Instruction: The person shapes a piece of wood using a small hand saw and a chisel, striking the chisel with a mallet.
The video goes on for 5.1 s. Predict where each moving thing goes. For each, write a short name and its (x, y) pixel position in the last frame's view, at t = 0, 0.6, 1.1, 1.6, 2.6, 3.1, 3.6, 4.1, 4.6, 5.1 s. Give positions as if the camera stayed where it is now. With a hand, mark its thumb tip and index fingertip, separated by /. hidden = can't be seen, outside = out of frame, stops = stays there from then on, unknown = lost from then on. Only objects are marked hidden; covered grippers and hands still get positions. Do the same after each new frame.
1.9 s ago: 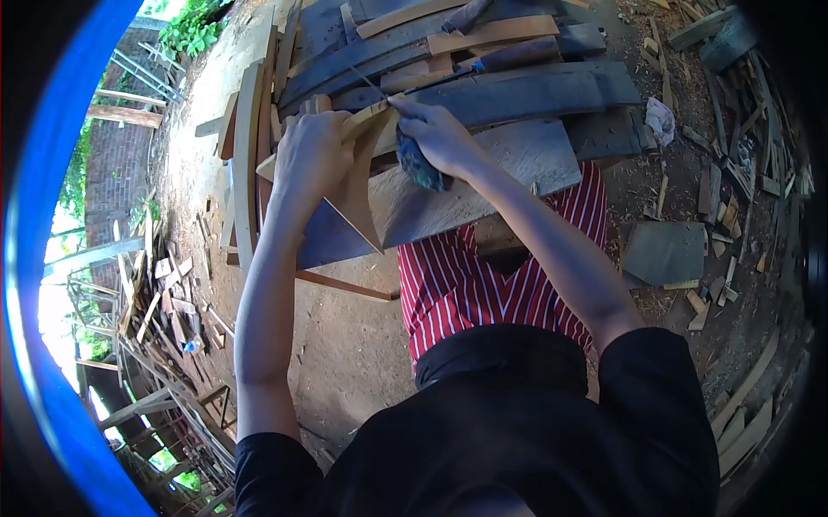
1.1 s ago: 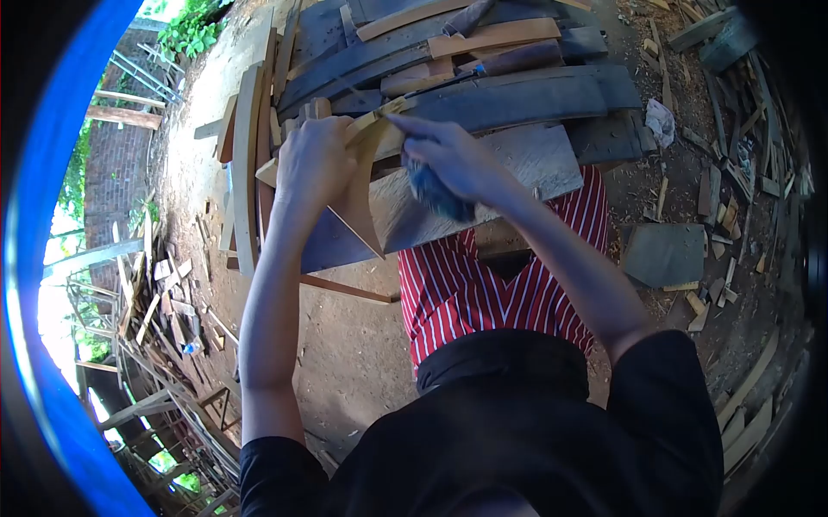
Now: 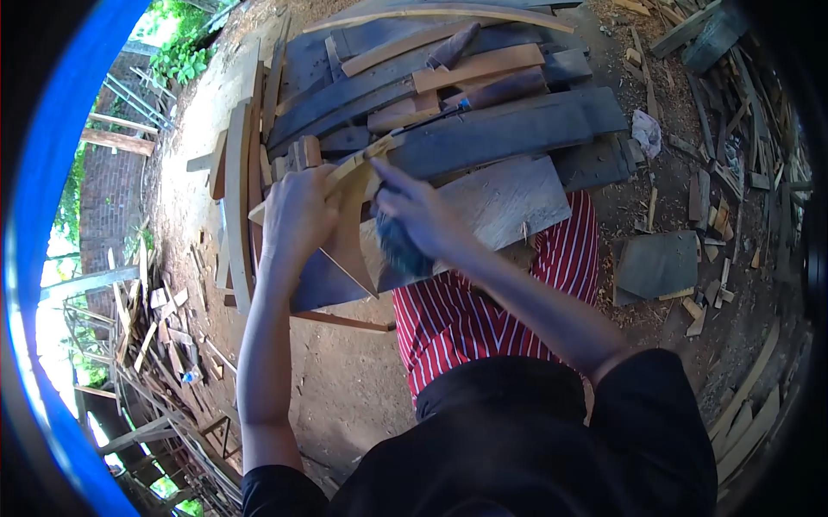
small hand saw with cloth-wrapped handle: (384, 194) (388, 161) (384, 194) (393, 162) (391, 162) (385, 187) (392, 184) (391, 164) (379, 176) (403, 216)
left hand: (335, 196)/(332, 169) (336, 194)/(333, 168) (333, 193)/(330, 170) (338, 194)/(333, 168) (340, 193)/(344, 177) (338, 192)/(337, 169) (338, 193)/(337, 169) (338, 193)/(332, 166) (338, 196)/(331, 170) (315, 233)/(323, 208)
right hand: (376, 199)/(374, 161) (385, 170)/(383, 149) (385, 205)/(381, 168) (389, 175)/(383, 151) (386, 172)/(371, 144) (385, 194)/(372, 160) (393, 192)/(381, 161) (387, 174)/(381, 146) (382, 188)/(375, 145) (405, 232)/(399, 200)

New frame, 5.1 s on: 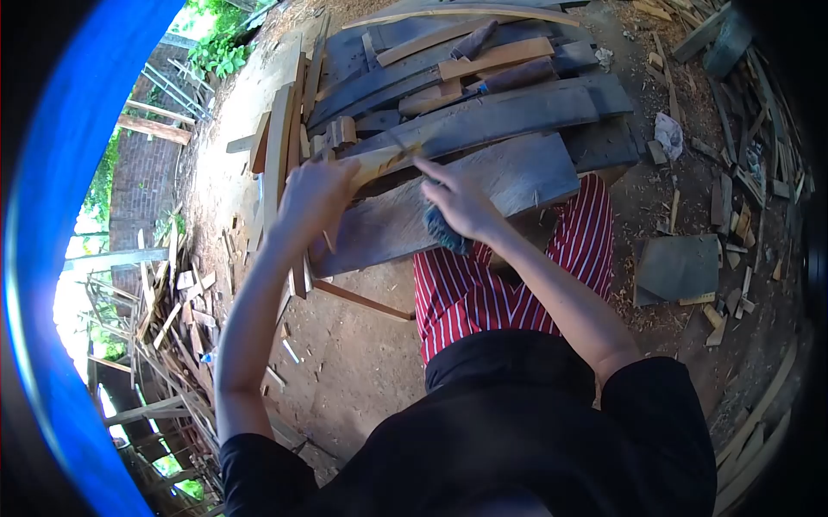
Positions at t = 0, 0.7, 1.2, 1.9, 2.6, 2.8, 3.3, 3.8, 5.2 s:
angular wooden workpiece with curved fin: (362, 171) (365, 170) (356, 164) (350, 169) (353, 166) (353, 166) (356, 160) (358, 168) (348, 182)
small hand saw with cloth-wrapped handle: (424, 181) (422, 167) (406, 186) (407, 174) (401, 174) (396, 177) (400, 168) (420, 166) (476, 136)
left hand: (344, 190)/(354, 169) (372, 197)/(367, 180) (360, 184)/(357, 172) (330, 192)/(348, 157) (339, 190)/(348, 168) (346, 192)/(348, 163) (346, 188)/(347, 162) (337, 198)/(348, 169) (311, 182)/(313, 172)
right hand: (426, 192)/(422, 168) (423, 185)/(417, 154) (413, 194)/(402, 159) (413, 187)/(409, 161) (405, 184)/(394, 158) (399, 183)/(389, 152) (401, 176)/(395, 151) (423, 181)/(421, 154) (460, 135)/(463, 129)

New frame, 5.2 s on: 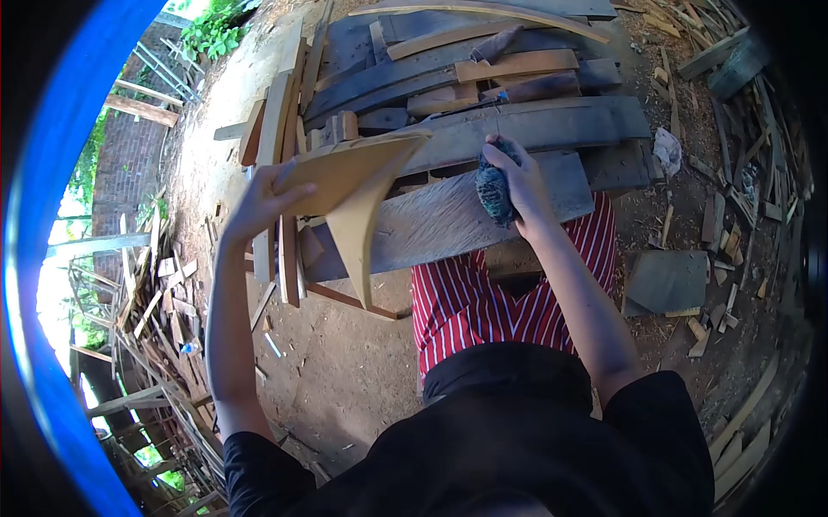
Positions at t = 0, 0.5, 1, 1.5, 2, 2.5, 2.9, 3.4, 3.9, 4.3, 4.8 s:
angular wooden workpiece with curved fin: (356, 187) (380, 230) (380, 232) (359, 189) (356, 187) (358, 186) (357, 186) (348, 199) (372, 210) (373, 208) (371, 203)
small hand saw with cloth-wrapped handle: (497, 149) (467, 146) (474, 151) (439, 177) (405, 188) (412, 156) (416, 157) (488, 145) (508, 142) stops
left hand: (315, 186)/(316, 174) (331, 233)/(328, 221) (330, 232)/(329, 223) (354, 183)/(364, 158) (347, 187)/(357, 158) (348, 186)/(360, 157) (345, 181)/(356, 152) (314, 189)/(318, 176) (327, 207)/(337, 196) (325, 196)/(337, 187) (325, 182)/(334, 172)
right hand: (482, 147)/(482, 139) (446, 159)/(455, 150) (467, 167)/(458, 154) (442, 199)/(453, 163) (417, 202)/(413, 167) (416, 161)/(411, 141) (422, 158)/(419, 136) (480, 151)/(482, 128) (506, 157)/(512, 129) (505, 161)/(510, 130) (505, 165)/(509, 131)

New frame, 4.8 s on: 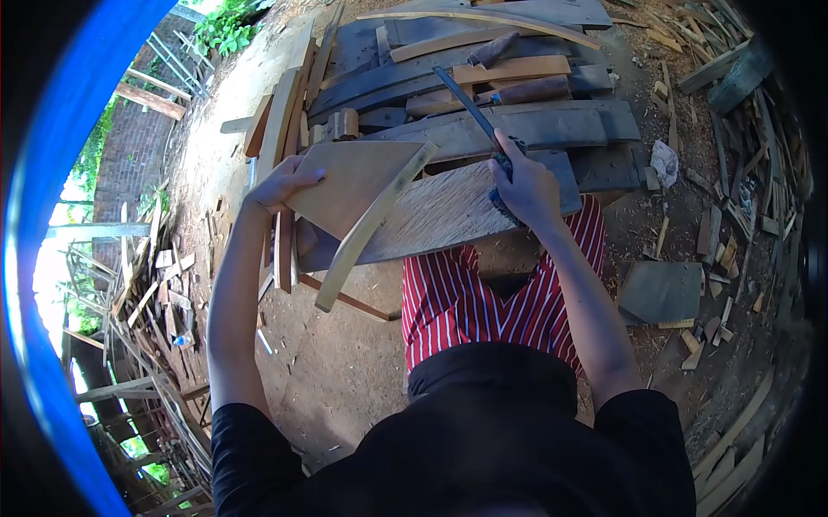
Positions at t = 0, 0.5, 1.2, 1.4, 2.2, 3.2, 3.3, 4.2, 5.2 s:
angular wooden workpiece with curved fin: (365, 194) (367, 185) (360, 190) (361, 181) (382, 194) (368, 184) (371, 183) (402, 213) (358, 206)
left hand: (323, 171)/(332, 164) (351, 158)/(352, 162) (432, 173)/(439, 153) (443, 169)/(441, 156) (426, 248)/(446, 219) (398, 219)/(391, 199) (394, 223)/(382, 206) (423, 212)/(422, 184) (355, 153)/(353, 153)

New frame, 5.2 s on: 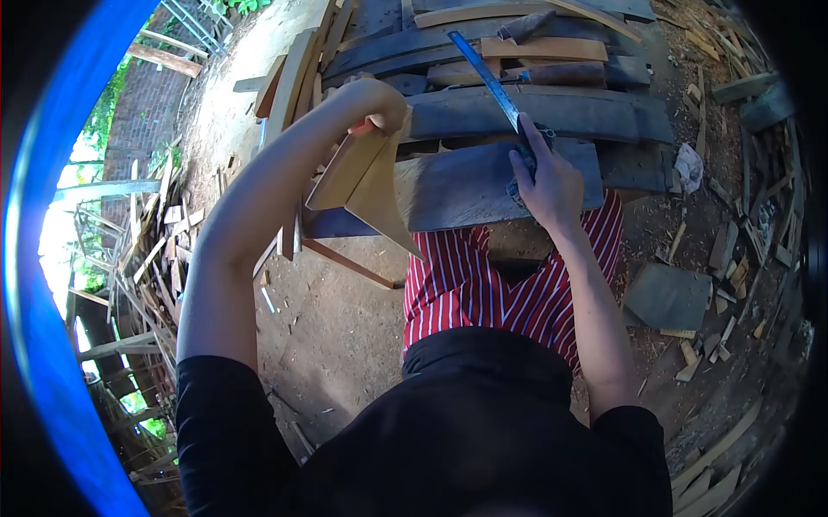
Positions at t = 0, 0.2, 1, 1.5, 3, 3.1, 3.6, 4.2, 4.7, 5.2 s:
angular wooden workpiece with curved fin: (369, 174) (359, 174) (360, 177) (404, 185) (403, 175) (404, 177) (389, 181) (400, 176) stops
small hand saw with cloth-wrapped handle: (516, 120) (516, 120) (508, 118) (463, 127) (419, 108) (423, 107) (423, 119) (423, 117) (428, 111) (422, 108)
left hand: (369, 119)/(367, 119) (365, 136)/(351, 134) (332, 231)/(315, 178) (396, 198)/(389, 191) (393, 190)/(387, 178) (391, 193)/(386, 183) (388, 134)/(371, 100) (381, 139)/(382, 114) stops
right hand: (517, 156)/(529, 116) (515, 154)/(526, 113) (514, 154)/(520, 112) (479, 153)/(480, 117) (437, 116)/(434, 105) (444, 118)/(444, 105) (441, 143)/(438, 118) (440, 133)/(434, 116) (445, 123)/(439, 111) (440, 121)/(435, 106)

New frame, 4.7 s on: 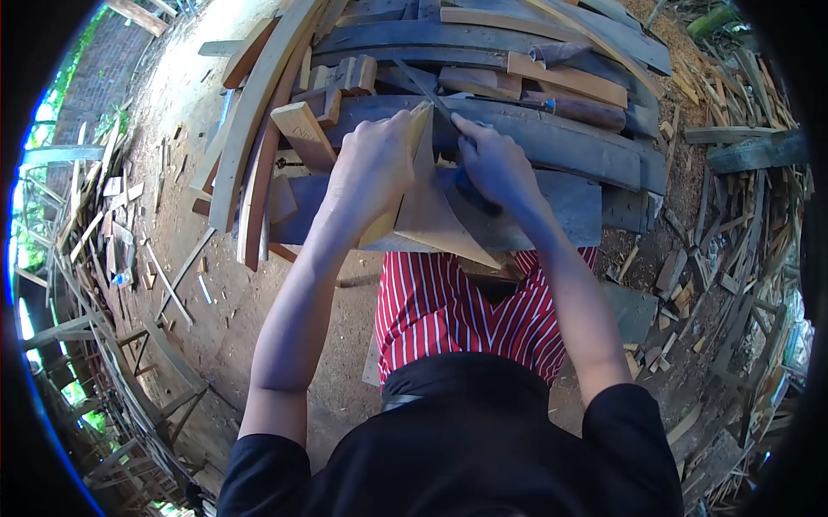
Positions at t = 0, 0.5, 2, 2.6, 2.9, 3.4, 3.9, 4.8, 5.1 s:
angular wooden workpiece with curved fin: (417, 191) (413, 187) (422, 191) (441, 212) (438, 215) (426, 202) (425, 195) (424, 199) (433, 197)
small hand saw with cloth-wrapped handle: (452, 121) (448, 118) (442, 113) (512, 152) (521, 153) stops
wooden-handled chisel knife with blue collar: (554, 105) (554, 105) (554, 105) (554, 105) (556, 106) (554, 116) (480, 172) (480, 162) (472, 161)
left hand: (407, 148)/(406, 120) (402, 145)/(403, 118) (410, 136)/(406, 112) (417, 172)/(410, 160) (421, 166)/(434, 121) (401, 144)/(413, 107) (420, 140)/(425, 133) (422, 144)/(409, 110) (428, 145)/(398, 108)
right hand: (466, 138)/(455, 121) (462, 135)/(454, 116) (457, 135)/(450, 114) (518, 184)/(518, 156) (558, 116)/(555, 94) (567, 129)/(574, 111) (481, 197)/(489, 157) (488, 171)/(478, 147) (479, 172)/(465, 146)

